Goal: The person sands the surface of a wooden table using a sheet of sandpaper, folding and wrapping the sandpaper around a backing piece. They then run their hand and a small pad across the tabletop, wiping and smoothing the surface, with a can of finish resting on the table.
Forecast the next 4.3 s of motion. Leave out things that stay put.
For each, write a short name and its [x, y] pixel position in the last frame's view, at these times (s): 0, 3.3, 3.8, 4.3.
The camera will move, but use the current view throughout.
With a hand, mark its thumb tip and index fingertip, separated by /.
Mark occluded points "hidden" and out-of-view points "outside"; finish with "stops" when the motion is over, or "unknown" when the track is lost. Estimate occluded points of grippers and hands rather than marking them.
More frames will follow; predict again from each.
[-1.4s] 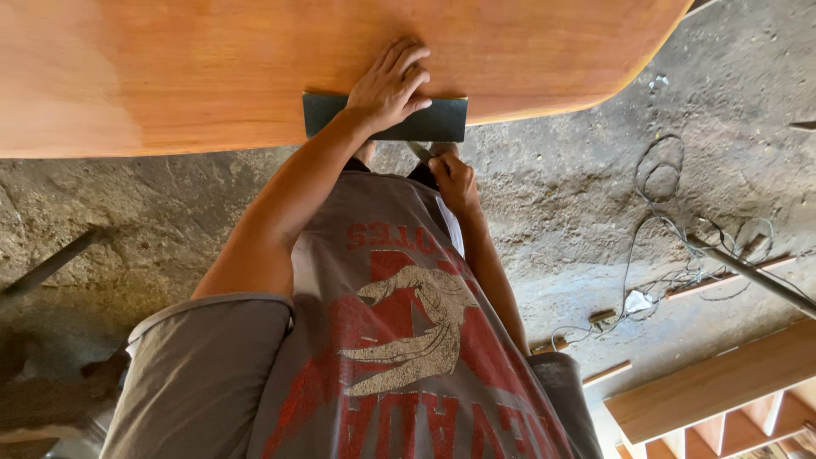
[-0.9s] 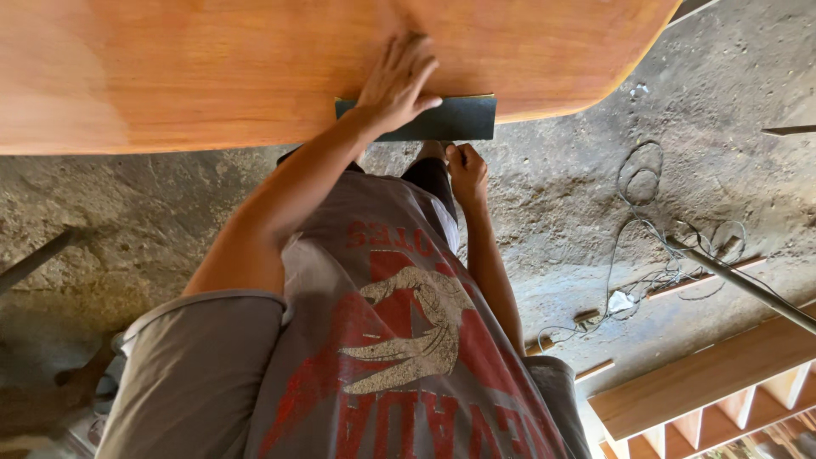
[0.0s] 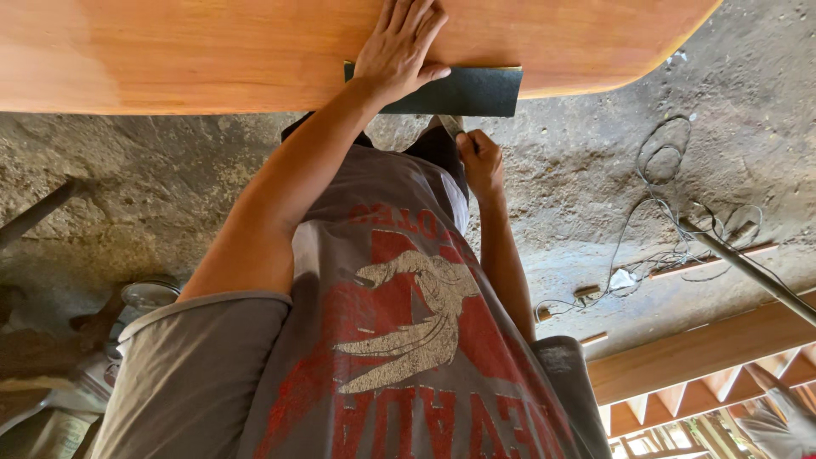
small knife with dark handle: [454, 130] [407, 121] [392, 120] [379, 139]
yellow-backed black sandpaper strip: [440, 92] hidden hidden [444, 75]
right hand: [459, 129]/[459, 143] [409, 121]/[414, 138] [393, 125]/[400, 140] [391, 140]/[397, 148]

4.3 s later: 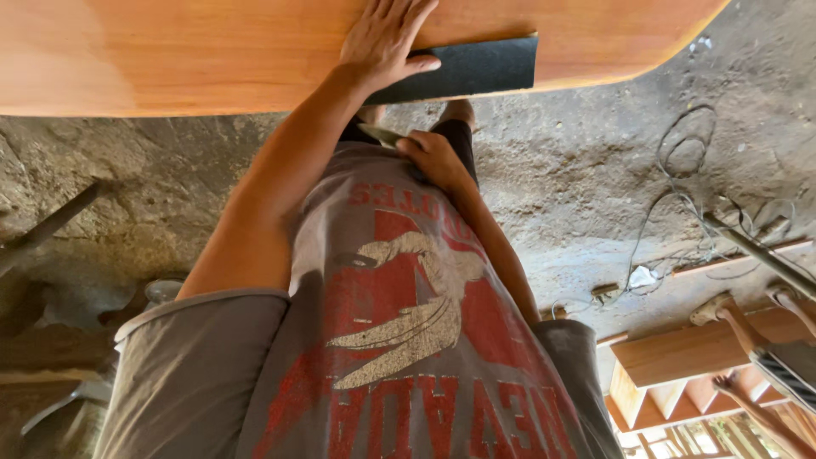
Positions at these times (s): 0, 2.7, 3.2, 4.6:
small knife with dark handle: [388, 138] hidden hidden outside
yellow-backed black sandpaper strip: [453, 71] [583, 134] [606, 136] outside
curled yellow-backed sandpaper strip: hidden [441, 58] [421, 46] outside
left hand: [441, 61]/outside [468, 90]/[488, 32] [451, 64]/[491, 15] outside/[451, 5]
right hand: [400, 139]/[406, 146] [610, 184]/[598, 199] [638, 200]/[631, 204] outside

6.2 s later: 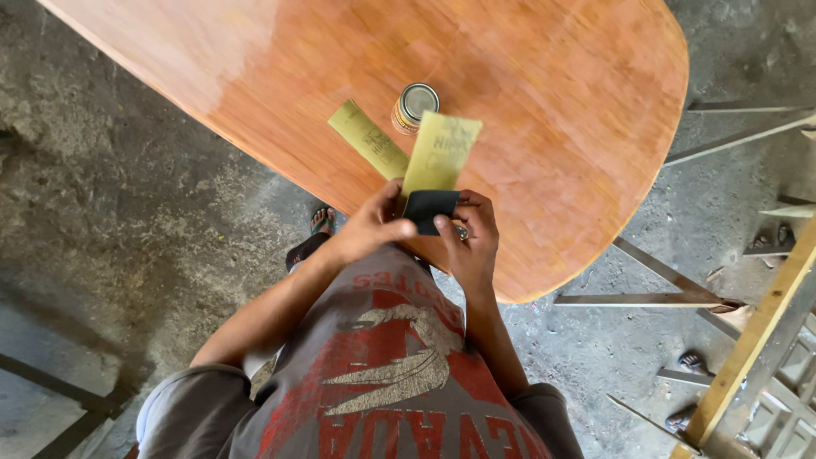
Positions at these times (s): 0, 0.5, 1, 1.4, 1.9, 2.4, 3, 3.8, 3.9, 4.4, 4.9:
yellow-backed black sandpaper strip: [435, 172] [456, 199] [459, 213] [458, 210] [456, 211] [465, 211] [468, 210] [450, 174] [448, 174] [463, 163] [449, 167]
left hand: [411, 222]/[421, 186] [437, 237]/[434, 224] [437, 231]/[442, 227] [437, 228]/[442, 226] [437, 226]/[441, 226] [443, 256]/[434, 254] [446, 252]/[440, 249] [433, 221]/[423, 223] [434, 221]/[426, 222] [434, 224]/[421, 230] [429, 226]/[407, 234]
right hand: [438, 219]/[445, 215] [457, 219]/[458, 211] [460, 230]/[463, 222] [460, 226]/[461, 222] [464, 222]/[460, 221] [475, 222]/[469, 221] [476, 221]/[472, 215] [442, 232]/[440, 238] [442, 231]/[441, 238] [449, 226]/[443, 230] [444, 231]/[437, 231]

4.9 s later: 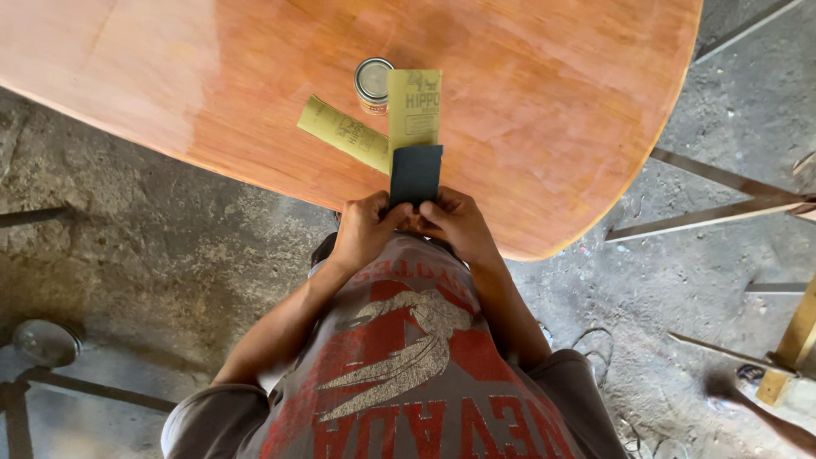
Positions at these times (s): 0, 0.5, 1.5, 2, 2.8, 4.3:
yellow-backed black sandpaper strip: [414, 138] [415, 143] [408, 125] [426, 132] [427, 139] [347, 140]
left hand: [408, 206]/[390, 219] [411, 211]/[400, 221] [408, 203]/[407, 211] [415, 210]/[408, 218] [416, 221]/[411, 221] [346, 158]/[353, 167]
right hand: [427, 206]/[422, 207] [419, 211]/[411, 206] [445, 206]/[433, 201] [443, 206]/[449, 213] [434, 209]/[429, 213] [453, 194]/[460, 194]

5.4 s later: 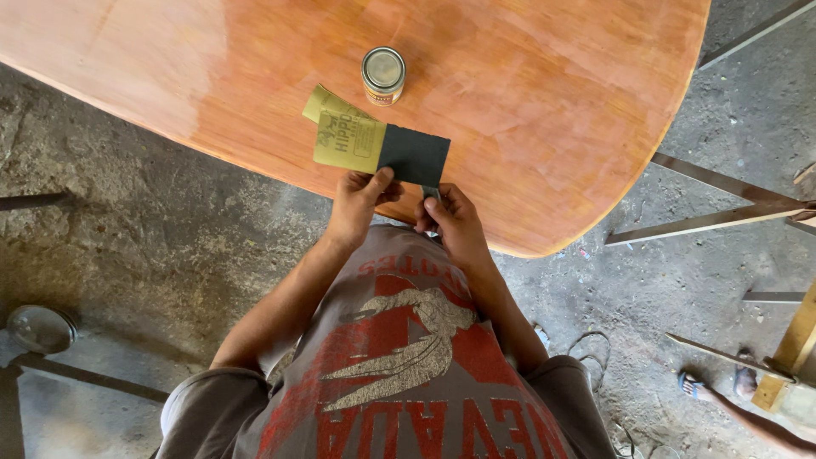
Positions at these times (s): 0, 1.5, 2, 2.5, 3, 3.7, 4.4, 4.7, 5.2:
small knife with dark handle: [430, 195] hidden [544, 179] [474, 174] [396, 152] [375, 143] stops
yellow-backed black sandpaper strip: [381, 148] [376, 164] [277, 155] [356, 125] stops
small black sandpaper square: hidden hidden [330, 162] [359, 171] [348, 189] [334, 192] [385, 219] [418, 255] [486, 304]
left hand: [386, 169]/[394, 178] [395, 183]/[400, 201] [321, 171]/[326, 178] [354, 165]/[335, 143] [340, 189]/[336, 174] [324, 195]/[322, 188] [375, 213]/[377, 206] [415, 246]/[413, 239] [471, 280]/[470, 273]
right hand: [432, 199]/[426, 197] [435, 200]/[423, 215] [538, 190]/[520, 195] [474, 187]/[463, 187] [395, 147]/[406, 136] [337, 201]/[342, 182] [391, 231]/[390, 211] [433, 272]/[429, 244] [500, 318]/[491, 297]

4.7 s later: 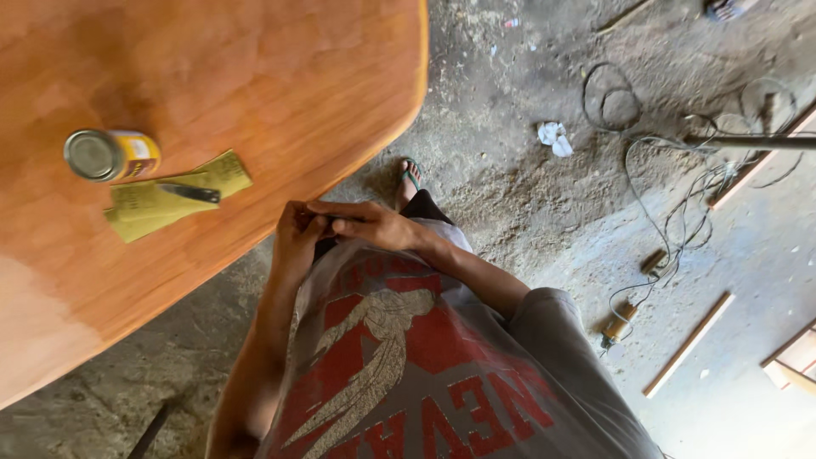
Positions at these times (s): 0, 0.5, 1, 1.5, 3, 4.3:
small black sandpaper square: [325, 222] [431, 185] [404, 170] [404, 139] [420, 121] [388, 162]
small metal can of finish: [111, 156] [111, 156] [111, 156] [111, 156] [111, 156] outside
left hand: [321, 216]/[317, 211] [402, 181]/[398, 174] [403, 176]/[399, 158] [376, 144]/[371, 128] [227, 207]/[172, 203] outside
right hand: [339, 226]/[316, 207] [445, 186]/[426, 176] [427, 182]/[412, 159] [410, 156]/[399, 138] [417, 135]/[416, 116] [385, 173]/[389, 154]

